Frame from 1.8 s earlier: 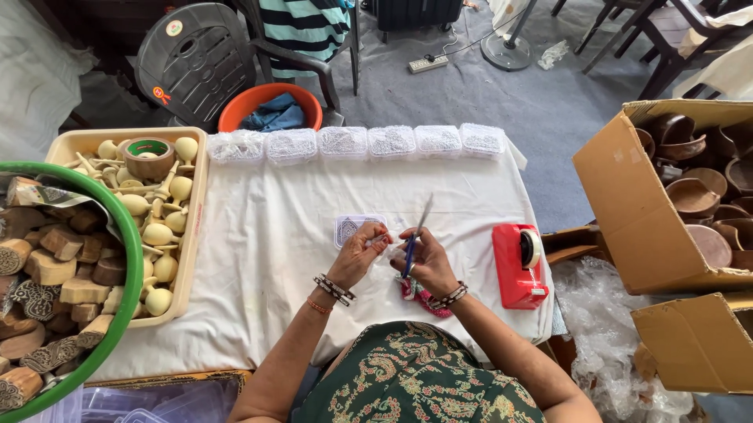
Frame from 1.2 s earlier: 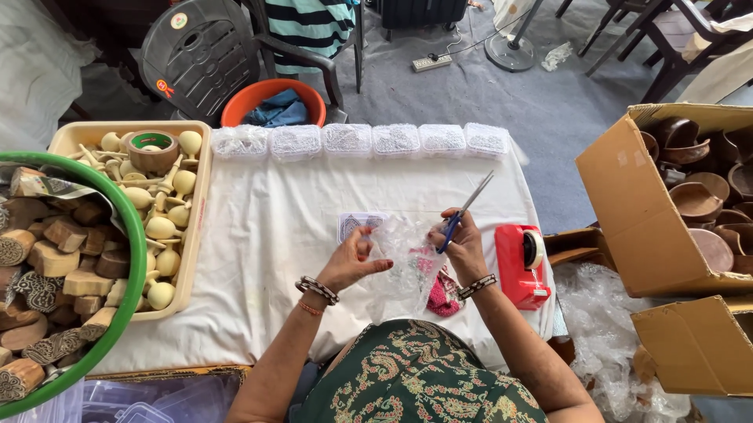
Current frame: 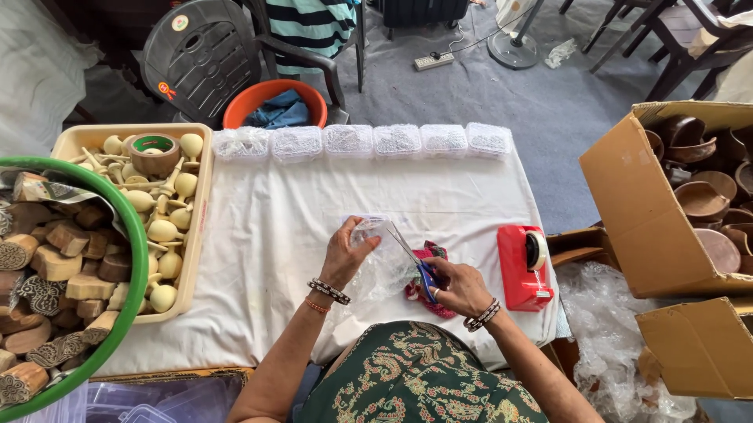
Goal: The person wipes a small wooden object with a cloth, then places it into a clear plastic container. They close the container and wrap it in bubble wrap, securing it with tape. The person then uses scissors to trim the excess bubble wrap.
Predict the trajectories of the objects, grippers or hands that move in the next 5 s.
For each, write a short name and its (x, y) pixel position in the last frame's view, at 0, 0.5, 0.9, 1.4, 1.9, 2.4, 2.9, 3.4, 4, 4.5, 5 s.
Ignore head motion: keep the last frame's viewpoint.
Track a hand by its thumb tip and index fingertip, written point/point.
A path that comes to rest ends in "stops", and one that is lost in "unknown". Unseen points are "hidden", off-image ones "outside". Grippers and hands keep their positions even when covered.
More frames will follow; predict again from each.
blue-handled scissors: (416, 261) (430, 260) (408, 267) (409, 261) (411, 260) (435, 239) (457, 240) (465, 242) (431, 256) (437, 238) (464, 232)
clear plastic wrap sheet: (379, 261) (374, 267) (376, 269) (379, 270) (380, 272) (394, 274) (388, 269) (396, 282) (381, 261) (379, 268) (383, 259)
left hand: (373, 234)/(370, 229) (370, 226)/(369, 226) (373, 228)/(370, 229) (381, 232)/(375, 229) (379, 235)/(376, 235) (400, 247)/(395, 242) (361, 243)/(349, 239) (379, 265)/(371, 273) (369, 234)/(368, 230) (389, 247)/(380, 235) (332, 208)/(339, 208)
right hand: (432, 289)/(425, 263) (439, 295)/(430, 276) (427, 298)/(415, 269) (418, 289)/(415, 259) (429, 285)/(417, 264) (417, 266)/(419, 248) (430, 257)/(440, 243) (442, 252)/(453, 239) (418, 260)/(430, 248) (408, 245)/(422, 232) (428, 240)/(444, 228)

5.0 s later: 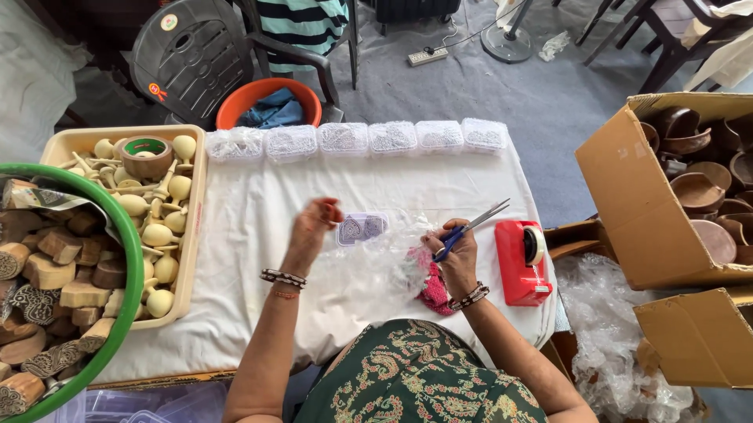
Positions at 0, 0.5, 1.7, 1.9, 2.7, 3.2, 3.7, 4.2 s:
blue-handled scissors: (464, 229) (443, 240) (421, 260) (423, 250) (444, 237) (452, 228) (446, 223) (473, 227)
clear plastic wrap sheet: (382, 258) (379, 267) (351, 281) (356, 281) (392, 263) (390, 261) (407, 264) (382, 260)
left hand: (330, 208)/(337, 208) (389, 243)/(382, 233) (374, 256)/(374, 247) (381, 251)/(374, 240) (369, 237)/(371, 225) (379, 230)/(383, 222) (392, 264)/(384, 253) (333, 219)/(327, 223)
right hand: (427, 238)/(444, 226) (417, 251)/(429, 237) (427, 285)/(416, 268) (419, 279)/(413, 259) (425, 257)/(432, 239) (420, 245)/(433, 224) (419, 242)/(431, 226) (443, 243)/(460, 229)

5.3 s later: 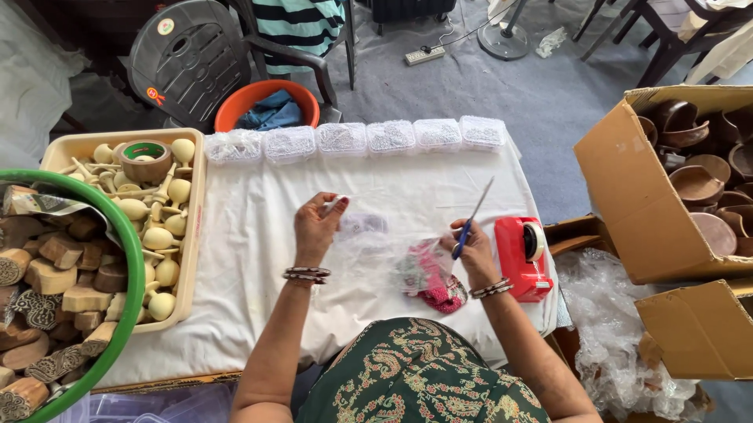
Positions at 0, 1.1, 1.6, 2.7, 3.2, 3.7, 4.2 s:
blue-handled scissors: (469, 221) (460, 237) (500, 209) (476, 202) (488, 204) (439, 226) (458, 231)
clear plastic wrap sheet: (382, 258) (379, 265) (360, 255) (362, 263) (363, 258) (364, 263) (321, 272)
left hand: (343, 200)/(342, 203) (398, 230)/(392, 234) (367, 221)/(366, 227) (362, 226)/(352, 219) (351, 199)/(348, 204) (366, 194)/(366, 197) (347, 216)/(342, 221)
right hand: (443, 239)/(451, 226) (422, 234)/(444, 216) (463, 221)/(474, 212) (443, 220)/(454, 208) (458, 216)/(468, 205) (415, 248)/(423, 232) (453, 248)/(466, 236)

